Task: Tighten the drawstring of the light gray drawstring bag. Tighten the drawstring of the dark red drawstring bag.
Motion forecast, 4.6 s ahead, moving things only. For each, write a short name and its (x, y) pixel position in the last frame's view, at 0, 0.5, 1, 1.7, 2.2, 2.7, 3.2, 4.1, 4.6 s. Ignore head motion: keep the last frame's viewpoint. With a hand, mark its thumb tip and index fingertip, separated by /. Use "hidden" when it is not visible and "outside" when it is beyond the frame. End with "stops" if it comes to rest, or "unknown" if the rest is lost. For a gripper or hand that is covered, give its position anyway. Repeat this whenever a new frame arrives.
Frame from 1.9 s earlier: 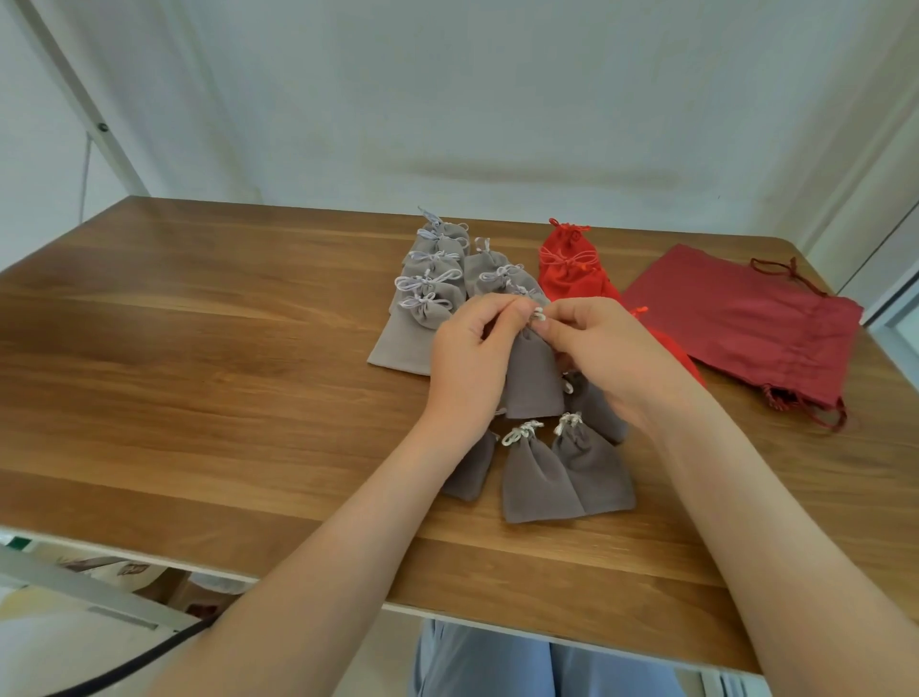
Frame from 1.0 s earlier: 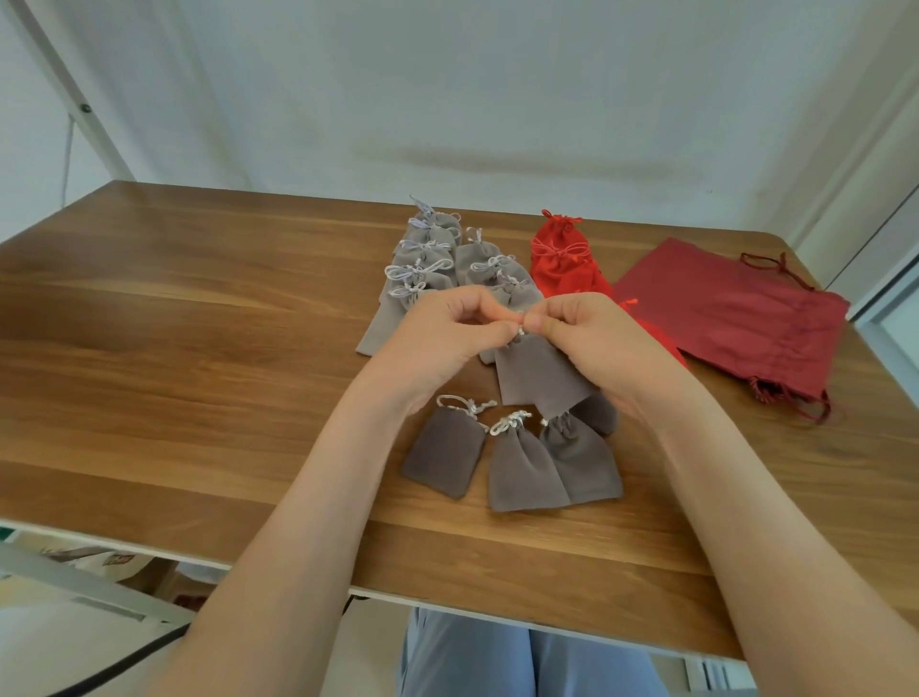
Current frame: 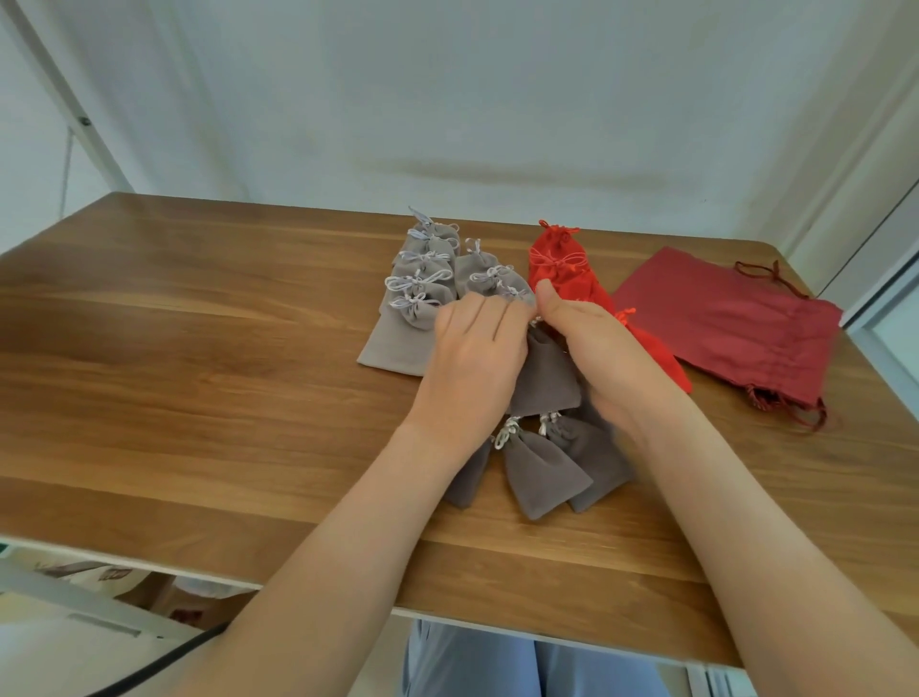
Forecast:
small gray drawstring pouch: (541, 374) (530, 371) (516, 367) (528, 347) (393, 399) (387, 416) stops
large dark red drawstring bag: (729, 325) (729, 325) (729, 325) (729, 325) (729, 325) (729, 325) (737, 313) (716, 331) (680, 338)
left hand: (511, 320)/(521, 317) (508, 315)/(515, 293) (495, 293)/(487, 297) (501, 291)/(504, 305) (404, 359)/(400, 353) (549, 307)/(536, 296) (741, 358)/(734, 354) (695, 323)/(681, 321) (600, 283)/(625, 320)
right hand: (526, 285)/(495, 318) (525, 312)/(517, 320) (513, 300)/(500, 312) (536, 284)/(523, 302) (475, 327)/(460, 326) (562, 313)/(544, 301) (756, 364)/(769, 346) (790, 365)/(818, 341) (806, 381)/(847, 293)

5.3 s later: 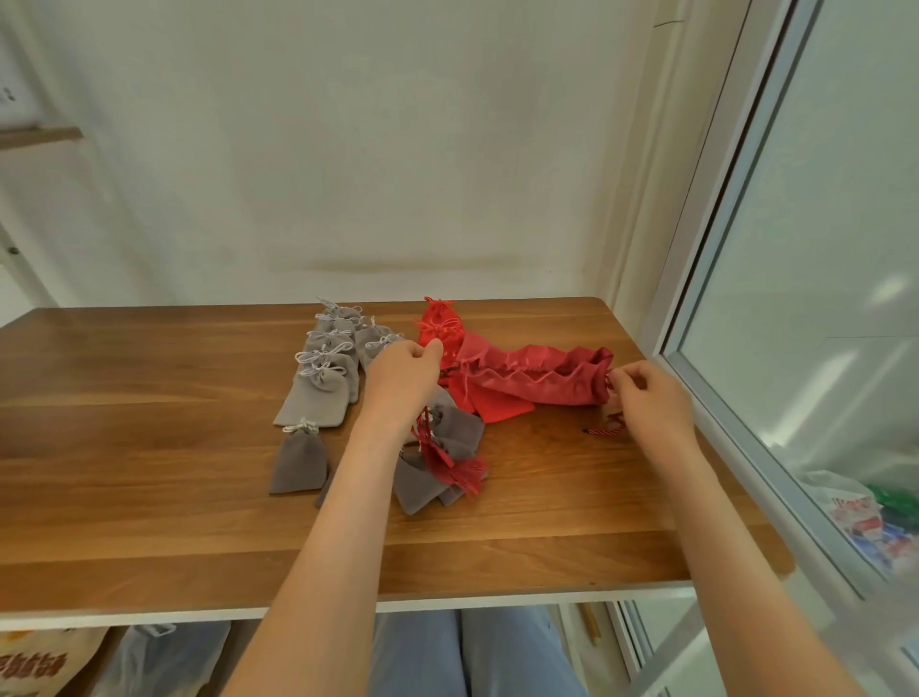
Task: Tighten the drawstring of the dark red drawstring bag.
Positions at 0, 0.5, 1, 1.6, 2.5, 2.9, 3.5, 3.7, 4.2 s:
large dark red drawstring bag: (531, 372) (532, 368) (524, 385) (543, 374) (577, 342) (580, 336) (588, 351) (579, 362) (549, 372)
left hand: (434, 334)/(427, 372) (425, 322)/(422, 358) (457, 401)/(463, 377) (488, 377)/(476, 369) (510, 357)/(489, 353) (544, 361)/(528, 345) (532, 340)/(536, 373) (507, 339)/(505, 370) (421, 347)/(424, 370)
right hand: (618, 366)/(606, 374) (611, 352)/(606, 388) (618, 348)/(590, 363) (581, 372)/(637, 349) (612, 338)/(654, 339) (618, 339)/(658, 348) (666, 331)/(656, 340) (667, 342)/(641, 343) (669, 353)/(674, 387)

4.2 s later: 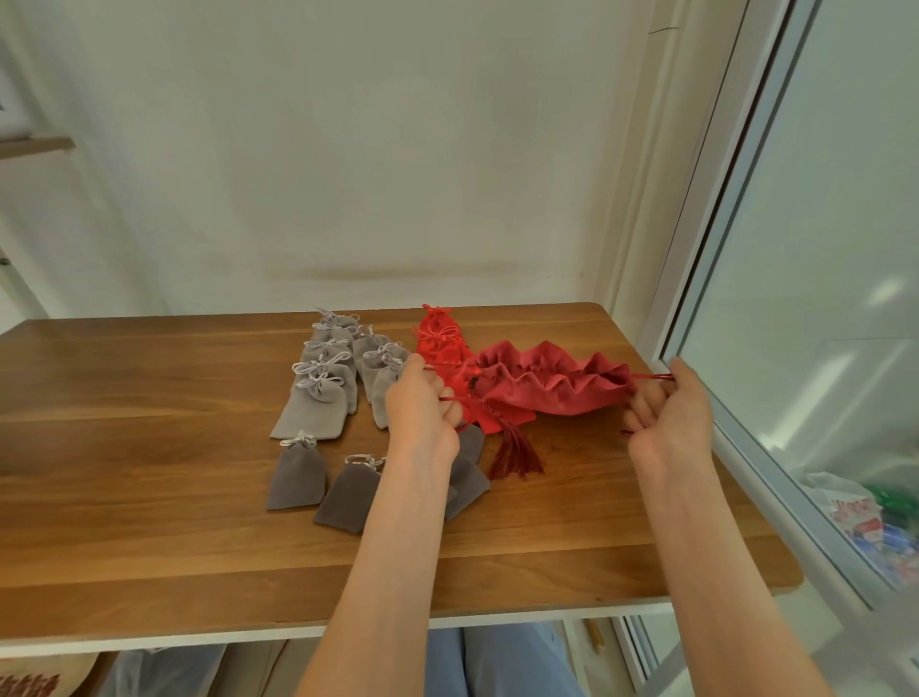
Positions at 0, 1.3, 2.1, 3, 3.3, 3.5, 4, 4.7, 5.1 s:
large dark red drawstring bag: (550, 381) (537, 430) (539, 404) (537, 410) (529, 412) (526, 409) (531, 415) (533, 437) (540, 436)
left hand: (420, 357)/(424, 381) (499, 405)/(492, 418) (497, 413)/(467, 421) (533, 403)/(500, 418) (482, 435)/(458, 448) (466, 402)/(430, 432) (488, 345)/(512, 340) (551, 404)/(560, 417) (535, 399)/(547, 437)
right hand: (671, 361)/(677, 396) (537, 505)/(530, 422) (602, 401)/(595, 421) (564, 381)/(541, 382) (559, 395)/(544, 408) (574, 385)/(550, 380) (566, 391)/(551, 366) (539, 422)/(536, 396) (558, 402)/(531, 384)

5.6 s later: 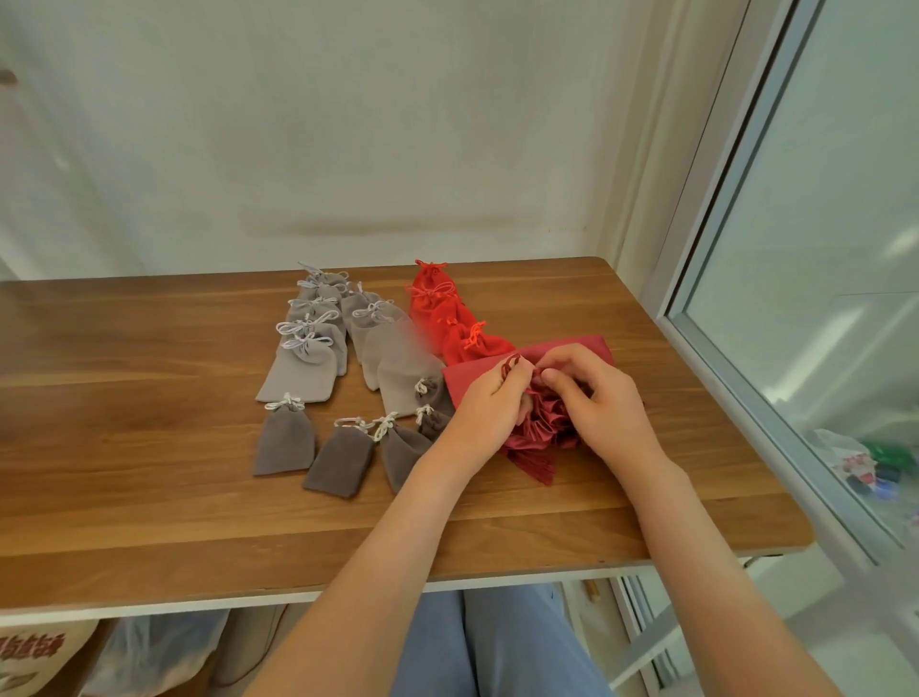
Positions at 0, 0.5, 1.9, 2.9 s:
large dark red drawstring bag: (540, 398) (540, 404) (564, 402) (551, 392)
left hand: (529, 355)/(535, 398) (530, 355)/(522, 393) (538, 349)/(539, 363) (511, 346)/(508, 359)
right hand: (546, 373)/(536, 371) (526, 374)/(547, 351) (562, 344)/(524, 385) (586, 355)/(573, 356)

